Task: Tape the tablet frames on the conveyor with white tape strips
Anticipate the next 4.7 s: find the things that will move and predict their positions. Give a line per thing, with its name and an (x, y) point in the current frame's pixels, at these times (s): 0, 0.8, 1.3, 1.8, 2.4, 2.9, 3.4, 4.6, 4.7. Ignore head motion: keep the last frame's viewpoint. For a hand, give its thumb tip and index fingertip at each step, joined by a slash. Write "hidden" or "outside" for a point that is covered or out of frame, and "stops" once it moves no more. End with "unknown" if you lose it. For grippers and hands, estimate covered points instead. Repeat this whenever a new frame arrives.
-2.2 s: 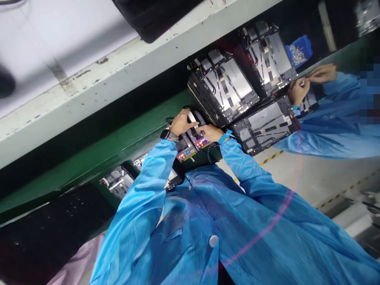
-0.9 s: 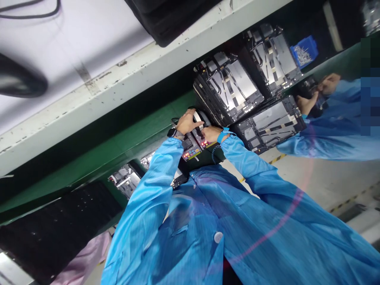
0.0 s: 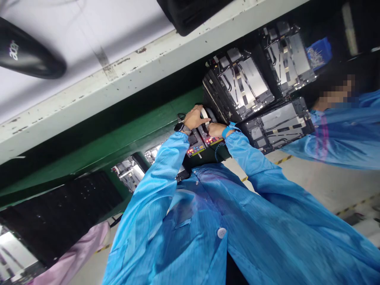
left hand: (209, 120)/(204, 106) (210, 121)/(204, 107) (210, 122)/(204, 107) (210, 122)/(204, 107) (209, 121)/(204, 106) (208, 122)/(204, 107) (209, 124)/(204, 107) (208, 140)/(207, 129) (212, 140)/(211, 128)
right hand: (211, 136)/(213, 139) (216, 134)/(210, 132) (212, 136)/(208, 135) (217, 136)/(210, 133) (217, 132)/(210, 131) (218, 135)/(212, 132) (217, 137)/(211, 134) (223, 145)/(221, 137) (224, 145)/(221, 137)

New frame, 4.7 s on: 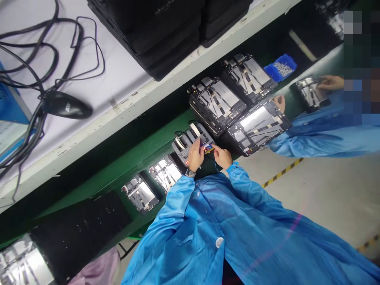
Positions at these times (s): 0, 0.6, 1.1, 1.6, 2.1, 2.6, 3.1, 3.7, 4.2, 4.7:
small white tape piece: hidden hidden hidden hidden hidden hidden hidden (203, 174) (196, 176) (194, 178)
left hand: (203, 148)/(201, 138) (208, 149)/(208, 139) (200, 135)/(195, 124) (198, 134)/(192, 125) (195, 167)/(194, 164) (207, 185)/(206, 185) (204, 183)/(203, 184) (203, 175)/(203, 174) (198, 174)/(198, 175) (195, 176)/(195, 177)
right hand: (216, 151)/(213, 144) (212, 141)/(208, 133) (208, 137)/(208, 133) (218, 157)/(216, 145) (219, 159)/(216, 144) (220, 157)/(216, 144) (216, 154)/(217, 148) (206, 171)/(206, 172) (209, 165)/(207, 161) (218, 155)/(215, 143)

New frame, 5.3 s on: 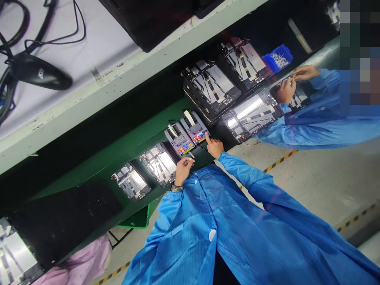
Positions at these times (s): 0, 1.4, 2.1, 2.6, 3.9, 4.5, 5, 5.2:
small white tape piece: (191, 160) (196, 163) (198, 164) (200, 169) (198, 167) (197, 170) stops
left hand: (194, 160)/(192, 161) (199, 161)/(197, 163) (199, 163)/(199, 163) (198, 168)/(200, 169) (197, 167)/(198, 166) (197, 168)/(197, 167) (199, 170)/(200, 168) (199, 171)/(199, 169)
right hand: (209, 145)/(207, 131) (203, 142)/(204, 142) (199, 165)/(198, 167) (201, 142)/(203, 140) (200, 166)/(200, 167) (205, 151)/(202, 146) (208, 140)/(206, 133) (213, 139)/(211, 137)

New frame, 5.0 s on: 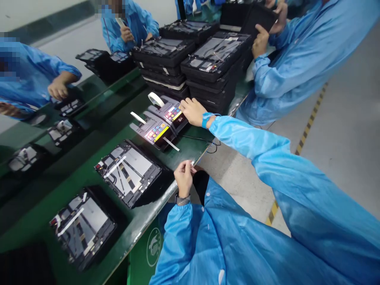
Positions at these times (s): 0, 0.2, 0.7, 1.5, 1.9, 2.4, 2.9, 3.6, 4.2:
small white tape piece: (192, 163) (192, 167) (192, 167) (191, 167) (191, 167) (191, 166) (191, 166) (188, 161) (212, 152)
left hand: (190, 162)/(193, 163) (190, 162)/(192, 163) (189, 162)/(191, 163) (188, 162)/(191, 163) (188, 162)/(190, 163) (188, 162)/(190, 163) (188, 162)/(190, 163) (187, 159)/(190, 160) (213, 153)/(211, 154)
right hand: (185, 114)/(181, 109) (193, 113)/(190, 113) (184, 122)/(183, 122) (180, 121)/(179, 121) (180, 121)/(179, 121) (178, 120)/(179, 122) (179, 121)/(178, 122) (191, 159)/(191, 161) (219, 155)/(213, 152)

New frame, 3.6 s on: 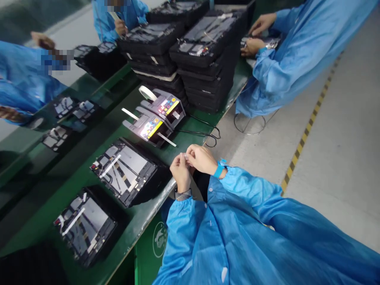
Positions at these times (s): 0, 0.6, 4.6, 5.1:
small white tape piece: (185, 156) (210, 146) hidden hidden
white tape strip: (176, 115) (176, 115) (185, 111) (187, 110)
left hand: (183, 154)/(187, 156) (211, 146)/(209, 148) unknown
right hand: (188, 154)/(188, 157) (216, 149)/(211, 146) (181, 115)/(186, 113) (182, 116)/(191, 112)

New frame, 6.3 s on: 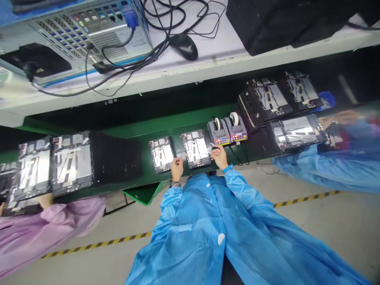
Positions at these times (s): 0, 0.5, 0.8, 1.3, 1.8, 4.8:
white tape strip: (213, 145) (210, 125) (202, 119) (198, 118) hidden hidden
white tape strip: (209, 153) (205, 136) (200, 132) (198, 134) stops
left hand: (182, 159)/(183, 160) (202, 138)/(195, 131) (201, 136)/(195, 130) stops
right hand: (211, 153)/(215, 147) (208, 136)/(210, 127) (205, 131)/(204, 119) (202, 133)/(199, 119) (203, 131)/(200, 119) (197, 132)/(196, 124)

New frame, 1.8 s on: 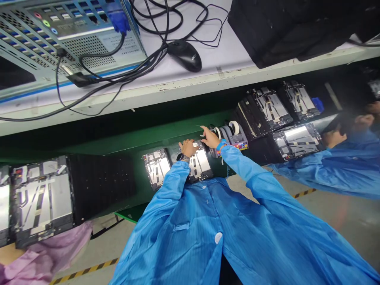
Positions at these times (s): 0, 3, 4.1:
left hand: (199, 146)/(195, 141) (200, 146)/(194, 142) (183, 155)/(178, 149)
right hand: (203, 141)/(199, 129) (197, 143)/(196, 134) (191, 154)/(189, 149)

